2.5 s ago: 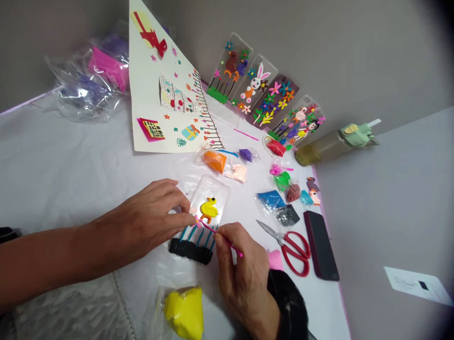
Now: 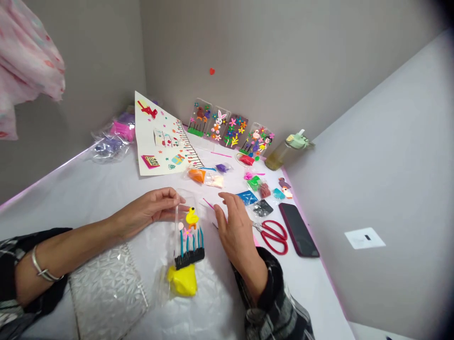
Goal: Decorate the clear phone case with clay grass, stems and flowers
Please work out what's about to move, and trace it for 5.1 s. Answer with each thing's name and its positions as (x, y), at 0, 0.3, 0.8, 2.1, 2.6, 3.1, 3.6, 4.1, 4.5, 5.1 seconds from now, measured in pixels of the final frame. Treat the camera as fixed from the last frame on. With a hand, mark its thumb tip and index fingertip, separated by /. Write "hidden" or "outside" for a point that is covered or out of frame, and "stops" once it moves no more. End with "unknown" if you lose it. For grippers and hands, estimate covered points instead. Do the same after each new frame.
clear phone case with yellow clay duck: (189, 229) (182, 224) (191, 208) stops
left hand: (184, 199)/(176, 204) (178, 189)/(173, 194) (188, 214)/(192, 199) (187, 214)/(190, 202) (188, 218)/(188, 202) (189, 219)/(190, 205) unknown
right hand: (215, 206)/(214, 198) (197, 216)/(192, 218) (200, 213)/(199, 215) (198, 211)/(198, 216) (195, 213)/(195, 217) (196, 213)/(196, 217) (196, 213)/(196, 216) (201, 211)/(200, 216) (200, 211)/(199, 217) (204, 207)/(204, 204)

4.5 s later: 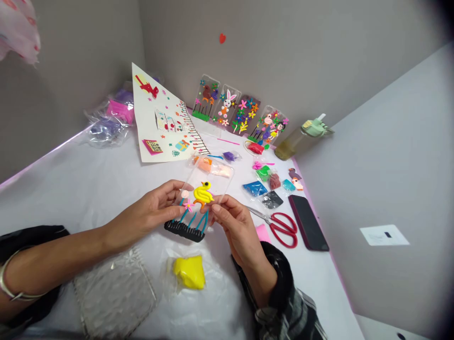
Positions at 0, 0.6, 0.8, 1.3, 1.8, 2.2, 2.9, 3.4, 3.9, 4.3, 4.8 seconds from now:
bag of yellow clay: (188, 272) (188, 272) (188, 272) (188, 272) (209, 238) (227, 210) (224, 228) (211, 254) (201, 263) (195, 273) (193, 272)
left hand: (191, 208)/(193, 191) (176, 182)/(176, 177) (183, 192)/(179, 186) (184, 197)/(184, 193) unknown
right hand: (209, 203)/(207, 209) (213, 199)/(212, 195) (212, 197)/(211, 192) (221, 195)/(224, 188) (222, 204)/(219, 215) (220, 216)/(217, 194) (210, 234)/(204, 218) (204, 260)/(193, 254) (188, 265)/(187, 264) (196, 262)/(194, 269) (202, 258)/(199, 267)

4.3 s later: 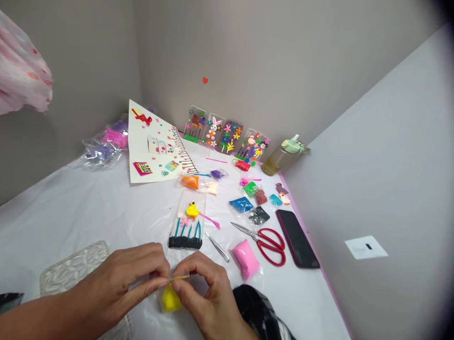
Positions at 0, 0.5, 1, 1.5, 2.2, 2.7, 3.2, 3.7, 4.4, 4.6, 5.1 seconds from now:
bag of yellow clay: (172, 296) (171, 295) (189, 223) (227, 169) (232, 173) (235, 176) stops
bag of green clay: (250, 189) (250, 189) (250, 189) (250, 189) (250, 189) (263, 195) (259, 185) (216, 241) (194, 253) (190, 254) (188, 268)
textured clear phone case: (80, 285) (80, 285) (80, 285) (80, 285) (80, 285) (80, 285) (80, 285) (80, 285) (96, 229) (100, 216) (100, 216)
bag of brown clay: (260, 196) (260, 196) (260, 196) (260, 196) (260, 196) (269, 205) (271, 209) stops
left hand: (168, 274)/(160, 291) (166, 270)/(156, 284) (186, 207)/(176, 213) (228, 168)/(226, 167) (247, 193)/(252, 185) (254, 204)/(261, 197) (265, 191)/(267, 184) (216, 210)/(208, 218) unknown
right hand: (173, 283)/(171, 291) (180, 278)/(176, 289) (232, 264)/(223, 276) (255, 223)/(248, 232) (248, 227)/(241, 234) (246, 229)/(238, 235) (258, 220)/(249, 223) (225, 243)/(213, 240) (189, 270)/(198, 251) (189, 268)/(194, 256) (188, 279)/(187, 265)

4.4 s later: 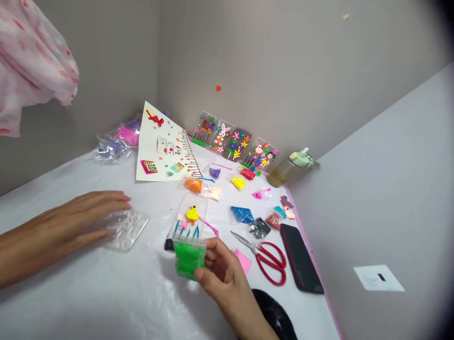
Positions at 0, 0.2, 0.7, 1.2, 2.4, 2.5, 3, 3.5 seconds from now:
bag of green clay: (189, 258) (185, 258) (184, 272) (157, 311) (181, 287) (183, 285) (185, 285) (182, 297)
textured clear phone case: (100, 218) (102, 208) stops
right hand: (182, 276)/(194, 257) (182, 273)/(189, 261) (181, 285)/(181, 269) (168, 295)/(164, 312) (186, 294)/(195, 284) (170, 327)/(178, 275) (178, 300)/(172, 301) (171, 313)/(173, 316)

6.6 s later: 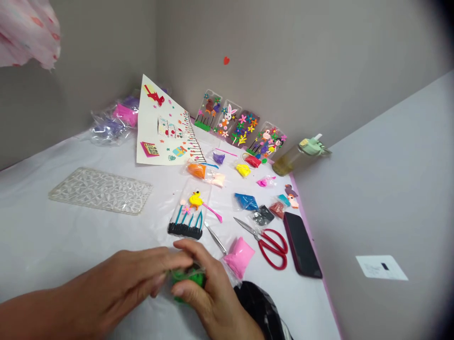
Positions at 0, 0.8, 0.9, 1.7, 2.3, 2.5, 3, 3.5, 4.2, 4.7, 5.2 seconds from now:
bag of green clay: (187, 280) (189, 276) (188, 275) (183, 279) (178, 275) (174, 274) (182, 260) (257, 187) stops
small piece of green clay: hidden hidden hidden (146, 256) (148, 252) (147, 251) (145, 249) (161, 257) (146, 253) (139, 252) (133, 258)
right hand: (164, 289)/(171, 252) (182, 262)/(185, 256) (187, 258)/(185, 256) (183, 261)/(186, 268) (187, 257)/(187, 270) (181, 261)/(181, 266) (193, 252)/(188, 264) (230, 213)/(224, 205) (188, 254)/(176, 254) (185, 256)/(172, 258) (185, 258)/(171, 258)

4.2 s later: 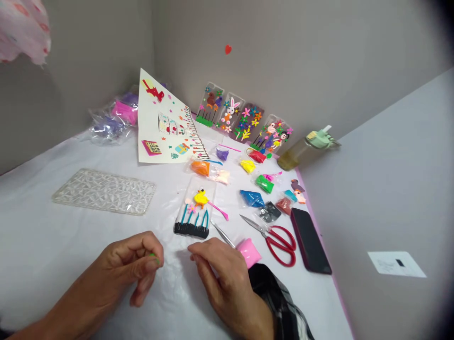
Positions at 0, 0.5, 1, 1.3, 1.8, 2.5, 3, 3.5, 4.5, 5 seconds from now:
small piece of green clay: (153, 256) (146, 254) (141, 260) (138, 263) (133, 268) (130, 285) (185, 257) (188, 254) (185, 259) (183, 255)
left hand: (163, 251)/(161, 271) (146, 253)/(148, 258) unknown
right hand: (197, 255)/(184, 255) (193, 258)/(180, 259) (193, 259)/(179, 259) (189, 261)/(176, 262) (189, 260)/(175, 262) (185, 262)/(171, 265) (175, 266)/(184, 255) (175, 265)/(186, 255) (223, 229)/(207, 214) (221, 228)/(205, 215)

